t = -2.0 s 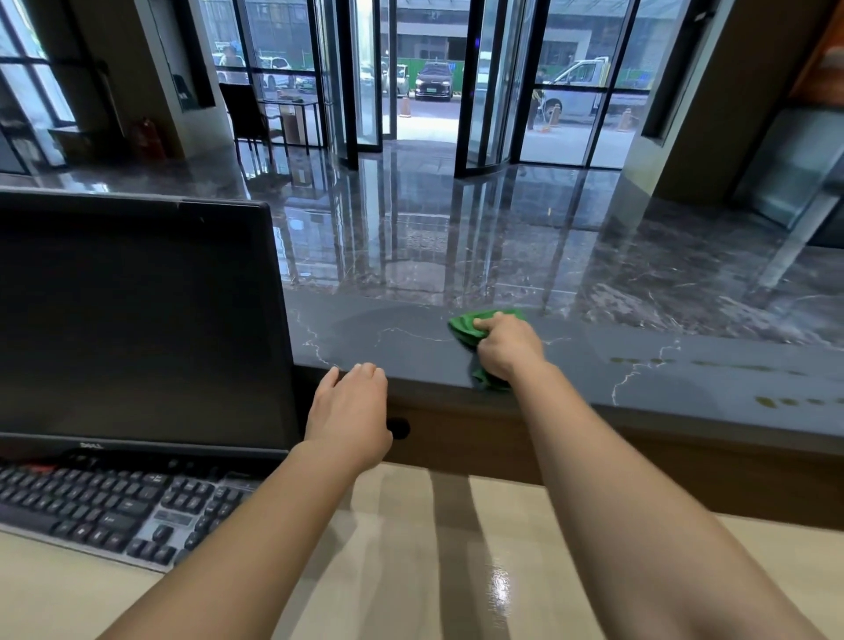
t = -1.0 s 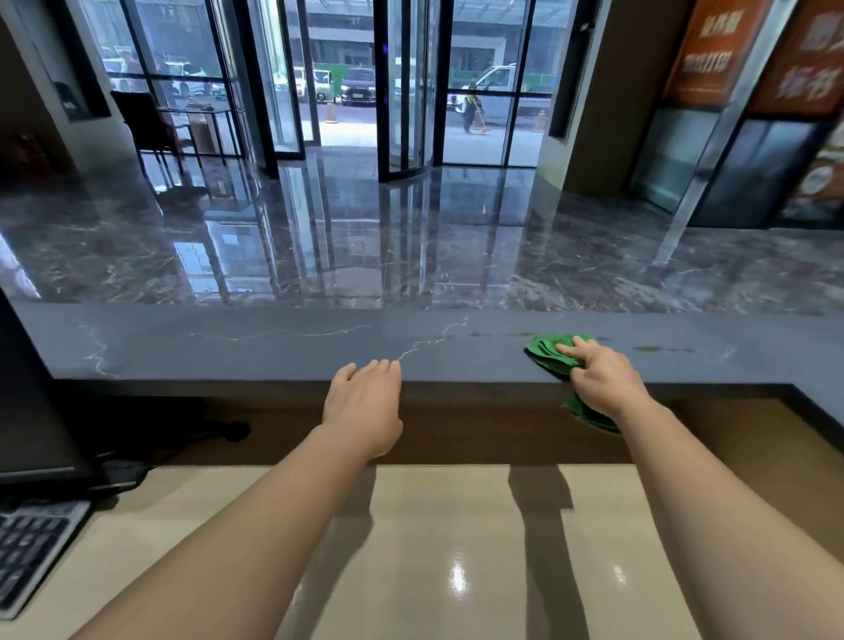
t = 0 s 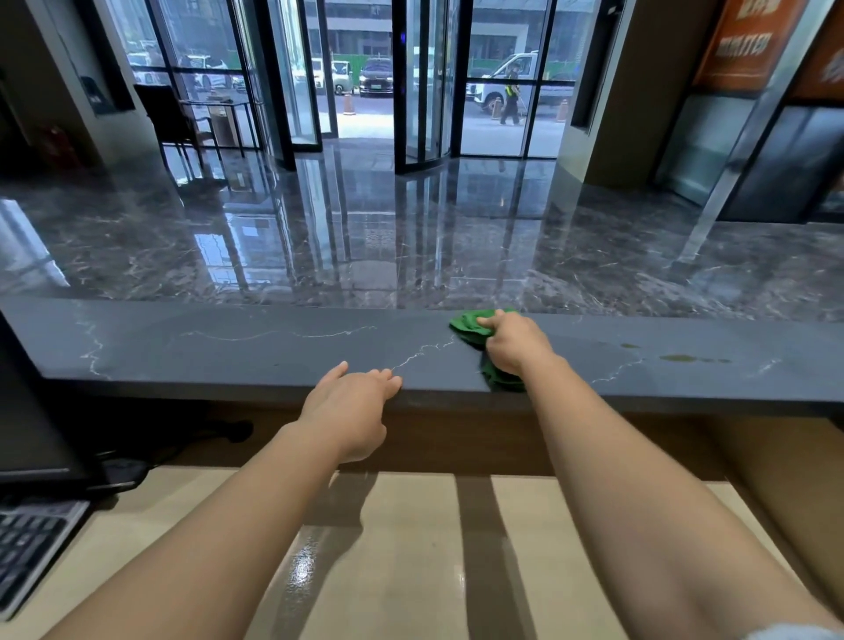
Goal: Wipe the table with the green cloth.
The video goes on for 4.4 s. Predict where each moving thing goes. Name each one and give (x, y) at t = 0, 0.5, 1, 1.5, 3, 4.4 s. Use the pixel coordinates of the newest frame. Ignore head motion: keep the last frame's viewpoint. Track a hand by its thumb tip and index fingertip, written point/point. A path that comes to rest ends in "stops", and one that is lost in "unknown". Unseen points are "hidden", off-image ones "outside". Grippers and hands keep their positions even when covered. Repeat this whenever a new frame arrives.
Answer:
green cloth: (485, 338) (501, 335) (396, 330) (579, 361) (591, 363) (597, 339)
left hand: (365, 405)/(404, 358) (358, 405)/(405, 359) (368, 408)/(406, 358) (396, 434)/(425, 370) (558, 403)/(574, 382) (560, 392)/(591, 365)
right hand: (513, 339)/(489, 314) (512, 337)/(492, 315) (421, 333)/(396, 309) (598, 360)/(576, 336) (610, 370)/(586, 345) (631, 339)/(595, 318)

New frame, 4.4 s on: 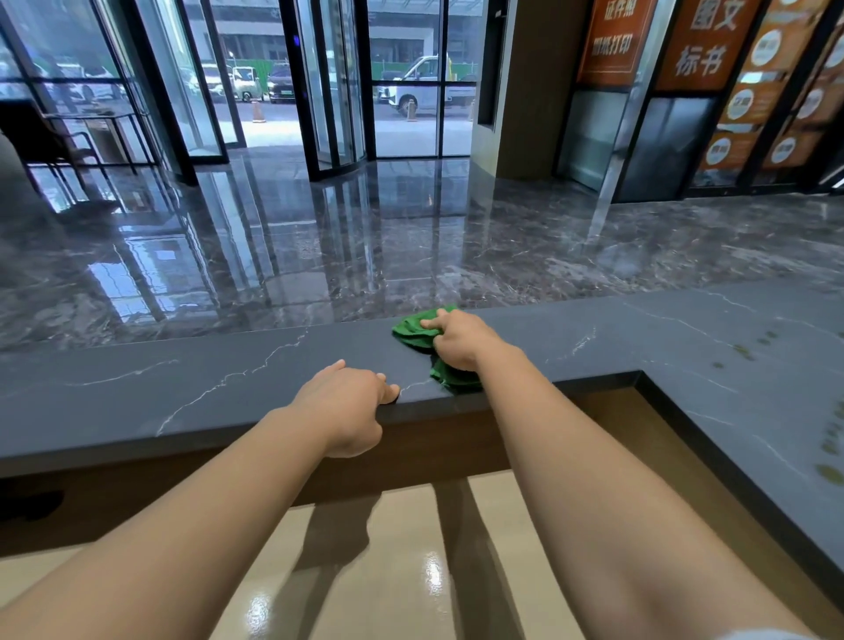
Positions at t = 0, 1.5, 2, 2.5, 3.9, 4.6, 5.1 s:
green cloth: (430, 339) (590, 370) (542, 379) (375, 399) (38, 441) (160, 444) (106, 454)
left hand: (360, 408)/(405, 371) (375, 446)/(414, 374) (281, 485)/(321, 406) (210, 502)/(250, 419) outside (168, 509)/(171, 448) (117, 518)/(113, 448)
right hand: (457, 336)/(429, 317) (602, 382)/(591, 343) (510, 406)/(523, 358) (345, 441)/(358, 383) (2, 480)/(36, 422) (174, 439)/(208, 408) (117, 438)/(154, 420)

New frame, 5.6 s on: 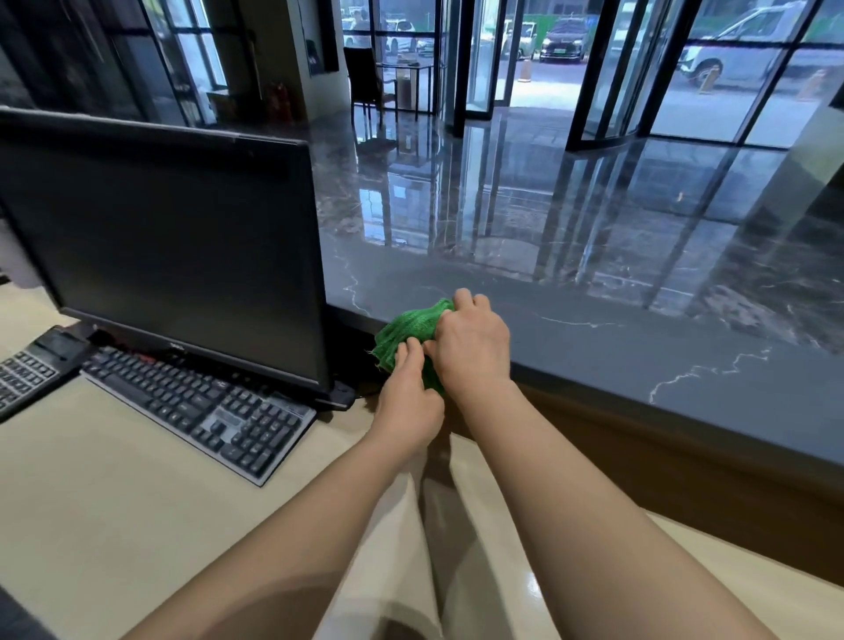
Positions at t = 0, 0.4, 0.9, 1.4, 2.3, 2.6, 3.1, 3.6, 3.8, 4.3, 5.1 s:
green cloth: (414, 335) (387, 322) (527, 367) (785, 450) outside outside outside outside outside outside outside
left hand: (422, 389)/(406, 331) (397, 373)/(374, 319) (541, 433)/(515, 362) (832, 538)/(772, 439) outside outside outside outside outside outside outside
right hand: (422, 326)/(442, 323) (400, 320)/(415, 311) (545, 372)/(556, 354) (823, 465)/(821, 419) outside outside outside outside outside outside outside

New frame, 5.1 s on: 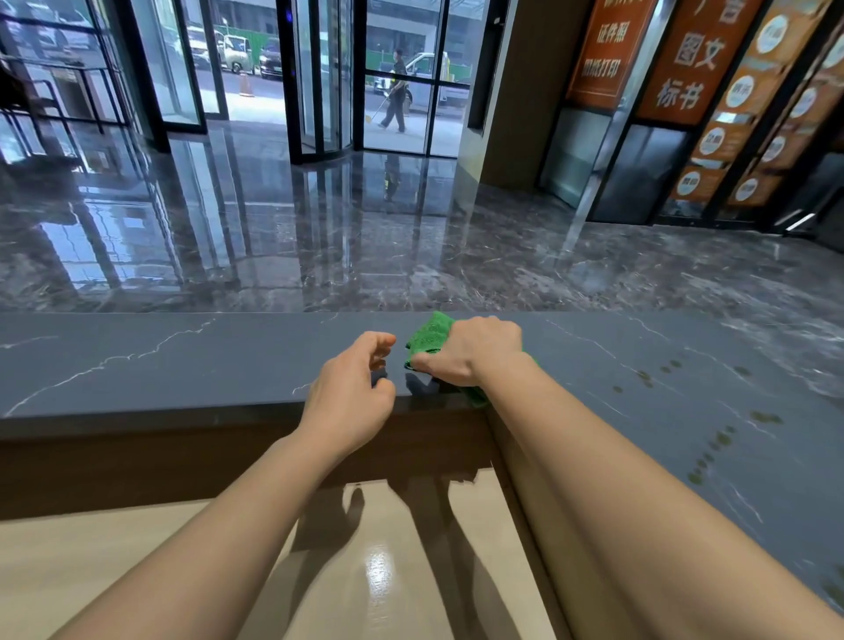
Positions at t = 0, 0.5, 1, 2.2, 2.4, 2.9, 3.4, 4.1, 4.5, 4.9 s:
green cloth: (448, 346) (486, 339) (585, 334) (628, 372) (619, 406) (621, 424) (575, 357) (671, 326) (636, 351) (658, 337)
left hand: (384, 376)/(392, 332) (421, 371)/(429, 332) (512, 375)/(518, 338) (612, 404)/(595, 363) (621, 402)/(607, 362) (619, 409)/(605, 370) (618, 384)/(604, 352) (638, 388)/(619, 383) (644, 379)/(634, 390) (649, 385)/(656, 401)
right hand: (420, 346)/(461, 352) (451, 334)/(446, 306) (549, 327)/(546, 303) (597, 372)/(579, 342) (575, 419)/(550, 379) (584, 428)/(553, 388) (563, 355)/(538, 326) (656, 319)/(644, 297) (617, 352)/(598, 322) (656, 331)/(637, 307)

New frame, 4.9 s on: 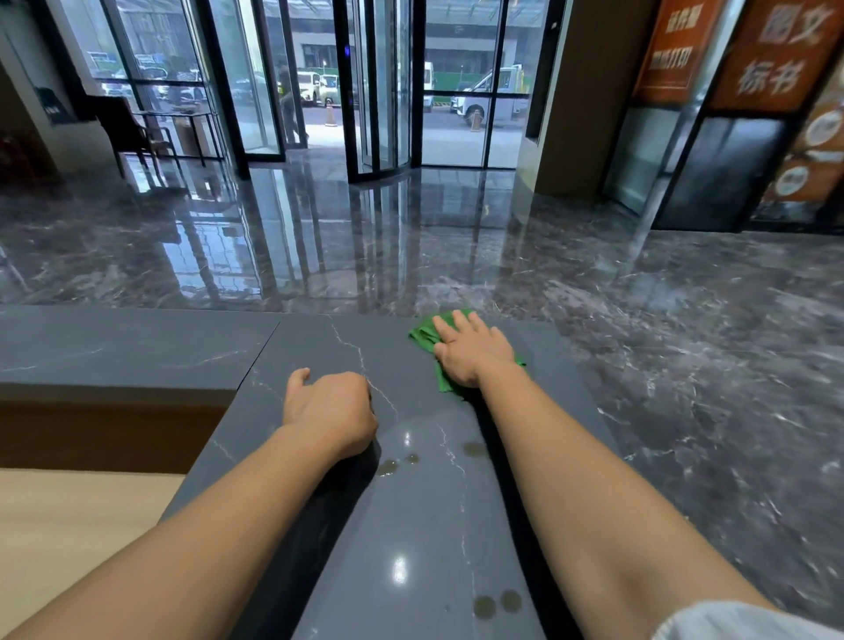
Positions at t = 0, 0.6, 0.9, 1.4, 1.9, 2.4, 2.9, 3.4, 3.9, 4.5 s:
green cloth: (462, 348) (506, 356) (418, 369) (529, 375) (492, 388) (453, 410) (553, 439) (372, 463) (546, 454) (404, 471)
left hand: (349, 397)/(352, 416) (351, 399)/(363, 405) (347, 399)/(365, 400) (341, 399)/(359, 407) (346, 402)/(363, 401) (353, 397)/(360, 395) (338, 453)/(340, 414) (297, 471)/(301, 419) (321, 496)/(325, 450) (319, 498)/(324, 446)
right hand: (449, 340)/(446, 313) (468, 348)/(476, 316) (378, 372)/(383, 333) (516, 366)/(518, 334) (467, 378)/(475, 341) (450, 405)/(445, 363) (531, 434)/(536, 386) (344, 467)/(346, 408) (539, 459)/(535, 407) (373, 476)/(381, 409)

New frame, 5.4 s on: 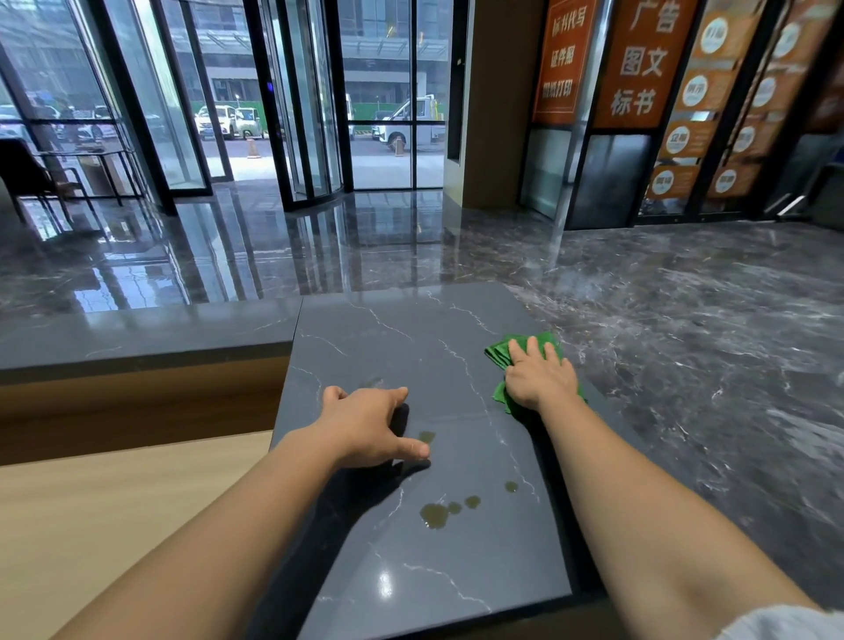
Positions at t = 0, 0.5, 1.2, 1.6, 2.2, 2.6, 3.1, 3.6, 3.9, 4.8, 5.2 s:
green cloth: (527, 367) (446, 396) (557, 384) (473, 420) (581, 410) (564, 429) (493, 465) (594, 446) (509, 489) (564, 501) (521, 485)
left hand: (432, 443)/(405, 386) (430, 455)/(401, 409) (428, 454)/(402, 404) (428, 456)/(405, 385) (465, 499)/(435, 420) (473, 556)/(434, 444) (469, 553)/(431, 442) (465, 550)/(432, 447) (464, 558)/(426, 457) (461, 553)/(420, 464) (469, 555)/(423, 466)
right hand: (516, 368)/(513, 338) (428, 397)/(423, 359) (540, 384)/(534, 351) (448, 422)/(447, 377) (576, 409)/(561, 373) (542, 430)/(535, 385) (478, 464)/(464, 415) (575, 451)/(565, 402) (478, 501)/(486, 430) (528, 502)/(531, 437) (510, 479)/(496, 424)

